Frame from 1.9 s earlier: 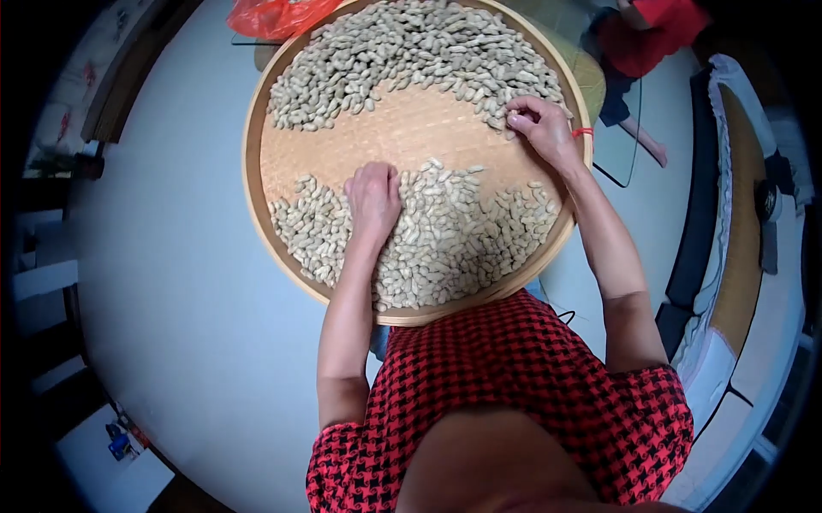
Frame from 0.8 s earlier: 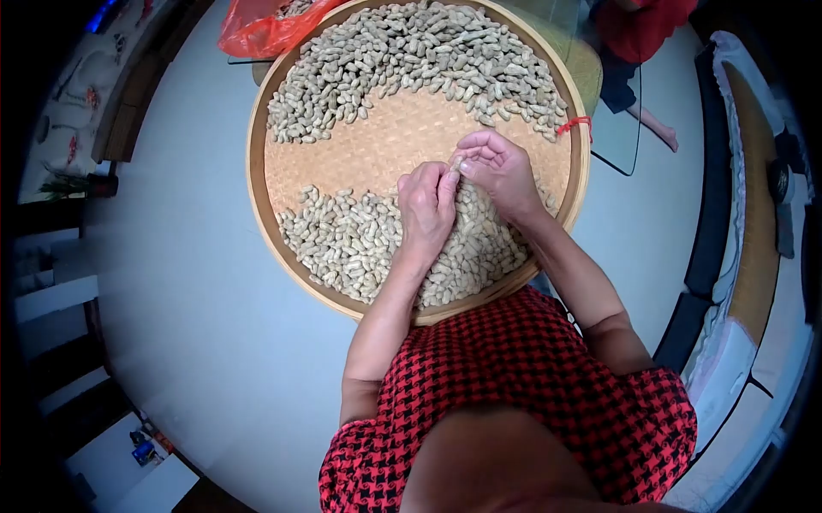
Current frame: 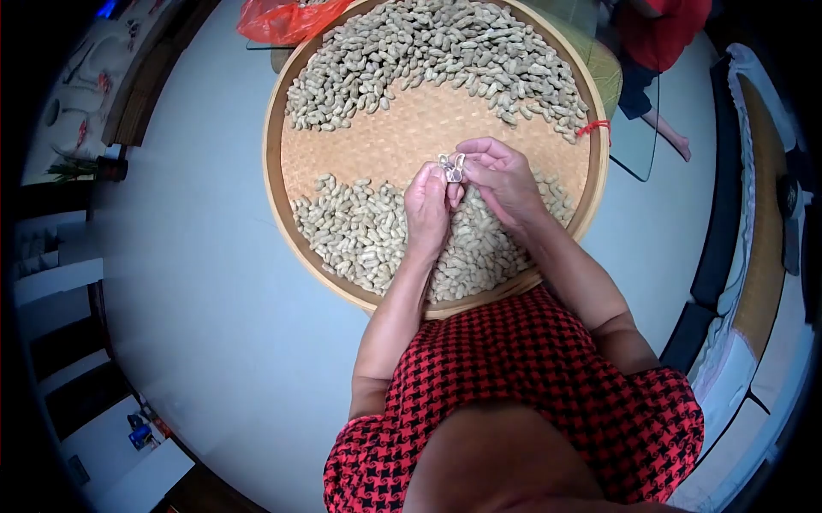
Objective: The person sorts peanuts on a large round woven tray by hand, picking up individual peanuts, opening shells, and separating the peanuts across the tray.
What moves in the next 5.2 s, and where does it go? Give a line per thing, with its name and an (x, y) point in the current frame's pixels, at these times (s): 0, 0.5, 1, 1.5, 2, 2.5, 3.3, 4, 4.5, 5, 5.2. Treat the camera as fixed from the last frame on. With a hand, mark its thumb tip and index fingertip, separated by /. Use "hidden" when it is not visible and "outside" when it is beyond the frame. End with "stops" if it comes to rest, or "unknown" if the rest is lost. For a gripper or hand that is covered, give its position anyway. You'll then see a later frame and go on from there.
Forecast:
peanut in shell: hidden hidden hidden (499, 112) (472, 155) (457, 168) (445, 172) (451, 177) stops
left hand: (437, 165)/(457, 173) (442, 175)/(452, 198) (405, 197)/(419, 208) (435, 194)/(441, 197) (473, 160)/(477, 143) (464, 169)/(465, 158) (455, 177)/(450, 163) (411, 184)/(416, 176) (430, 182)/(436, 176) (444, 191)/(451, 188) (445, 193)/(451, 192)
right hand: (467, 162)/(458, 148) (455, 166)/(443, 155) (344, 106)/(337, 92) (510, 128)/(508, 119) (486, 153)/(474, 144) (476, 165)/(469, 154) (461, 171)/(451, 163) (452, 183)/(446, 171) (454, 185)/(450, 175) (449, 190)/(445, 182) (449, 187)/(444, 182)

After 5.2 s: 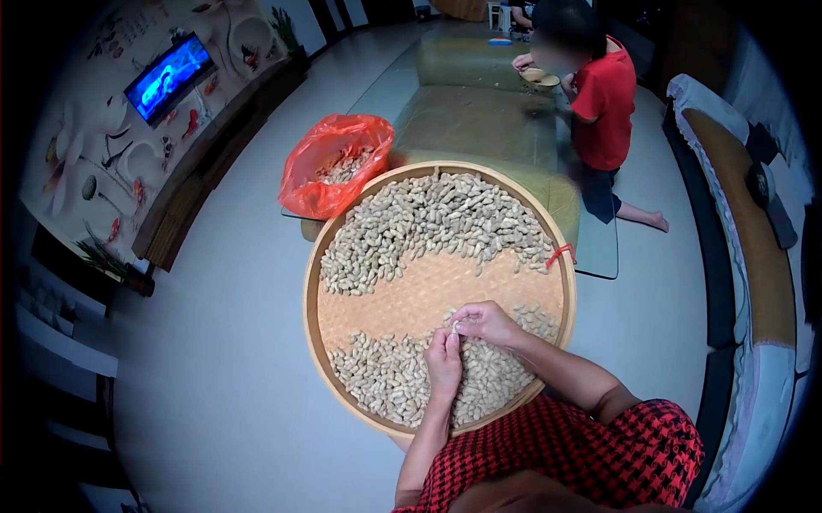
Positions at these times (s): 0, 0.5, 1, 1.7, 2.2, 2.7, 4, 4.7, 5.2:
peanut in shell: (455, 326) (449, 331) (443, 324) (439, 328) (440, 329) (438, 325) hidden hidden hidden
left hand: (453, 334)/(458, 332) (448, 334)/(449, 338) (433, 329)/(446, 341) (425, 330)/(437, 344) (429, 329)/(442, 341) (427, 330)/(436, 332) (333, 191)/(339, 192) (457, 325)/(452, 325) (457, 342)/(458, 343)
right hand: (455, 328)/(451, 326) (451, 331)/(448, 330) (448, 324)/(441, 321) (444, 319)/(440, 325) (445, 326)/(438, 327) (446, 326)/(440, 332) (461, 330)/(451, 332) (476, 297)/(443, 306) (462, 325)/(454, 324)

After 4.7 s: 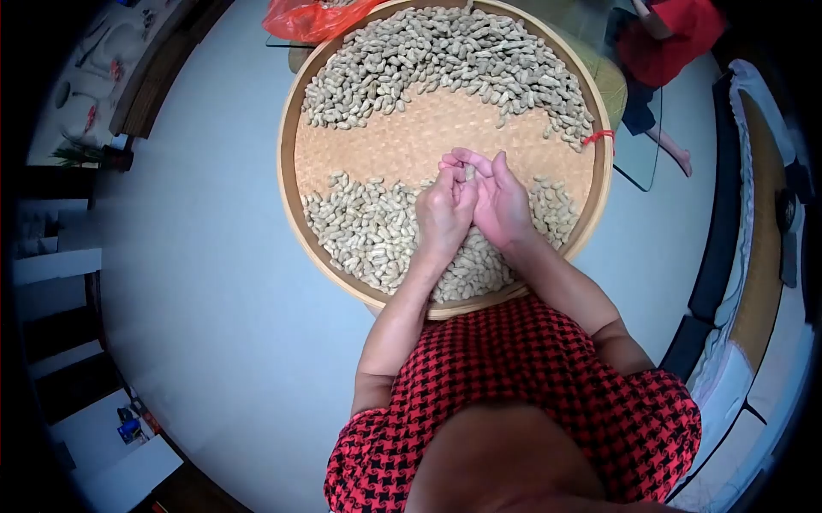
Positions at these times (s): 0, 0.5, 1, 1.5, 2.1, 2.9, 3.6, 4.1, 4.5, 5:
peanut in shell: hidden hidden hidden hidden hidden (467, 181) (449, 187) (435, 204) (444, 178) (450, 173)
left hand: (470, 180)/(463, 179) (466, 202)/(465, 203) (464, 188)/(469, 192) (441, 188)/(451, 196) (463, 186)/(469, 188) (466, 190)/(468, 195) (431, 184)/(446, 201) (413, 174)/(431, 178) (433, 178)/(448, 193) (450, 176)/(457, 188)
right hand: (501, 152)/(455, 152) (476, 181)/(465, 179) (471, 190)/(467, 187) (638, 134)/(635, 128) (561, 97)/(554, 83) (474, 179)/(467, 179) (458, 187)/(445, 186) (447, 210)/(442, 201) (460, 173)/(449, 175) (460, 168)/(452, 176)

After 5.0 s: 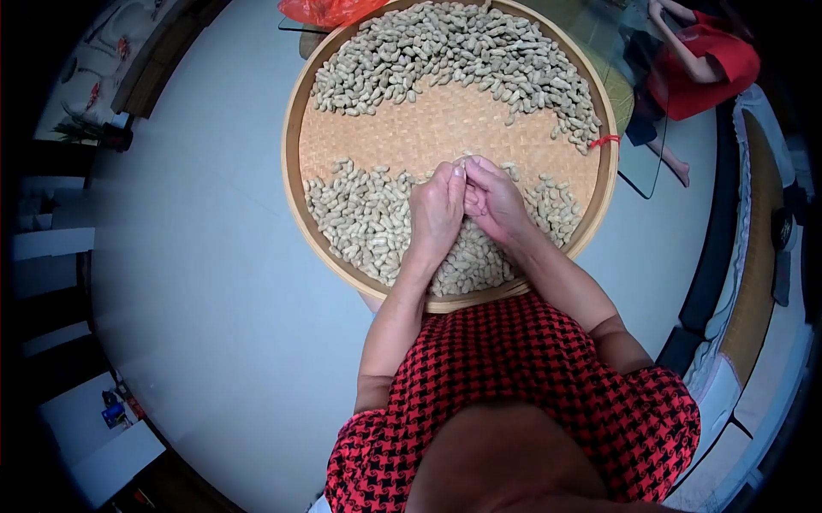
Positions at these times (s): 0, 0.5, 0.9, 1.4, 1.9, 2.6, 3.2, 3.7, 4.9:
peanut in shell: (460, 164) (460, 174) (453, 177) (455, 177) (422, 197) hidden hidden hidden hidden
left hand: (461, 168)/(466, 180) (459, 180)/(461, 191) (448, 181)/(455, 195) (456, 182)/(455, 191) (384, 180)/(419, 178) (385, 194)/(386, 175) (411, 188)/(402, 176) (406, 195)/(407, 185) (504, 224)/(508, 193)
right hand: (470, 160)/(462, 167) (469, 175)/(459, 175) (460, 178)/(452, 178) (462, 171)/(454, 180) (430, 208)/(434, 206) (377, 11)/(371, 20) (466, 192)/(455, 192) (634, 129)/(629, 129) (542, 180)/(538, 164)

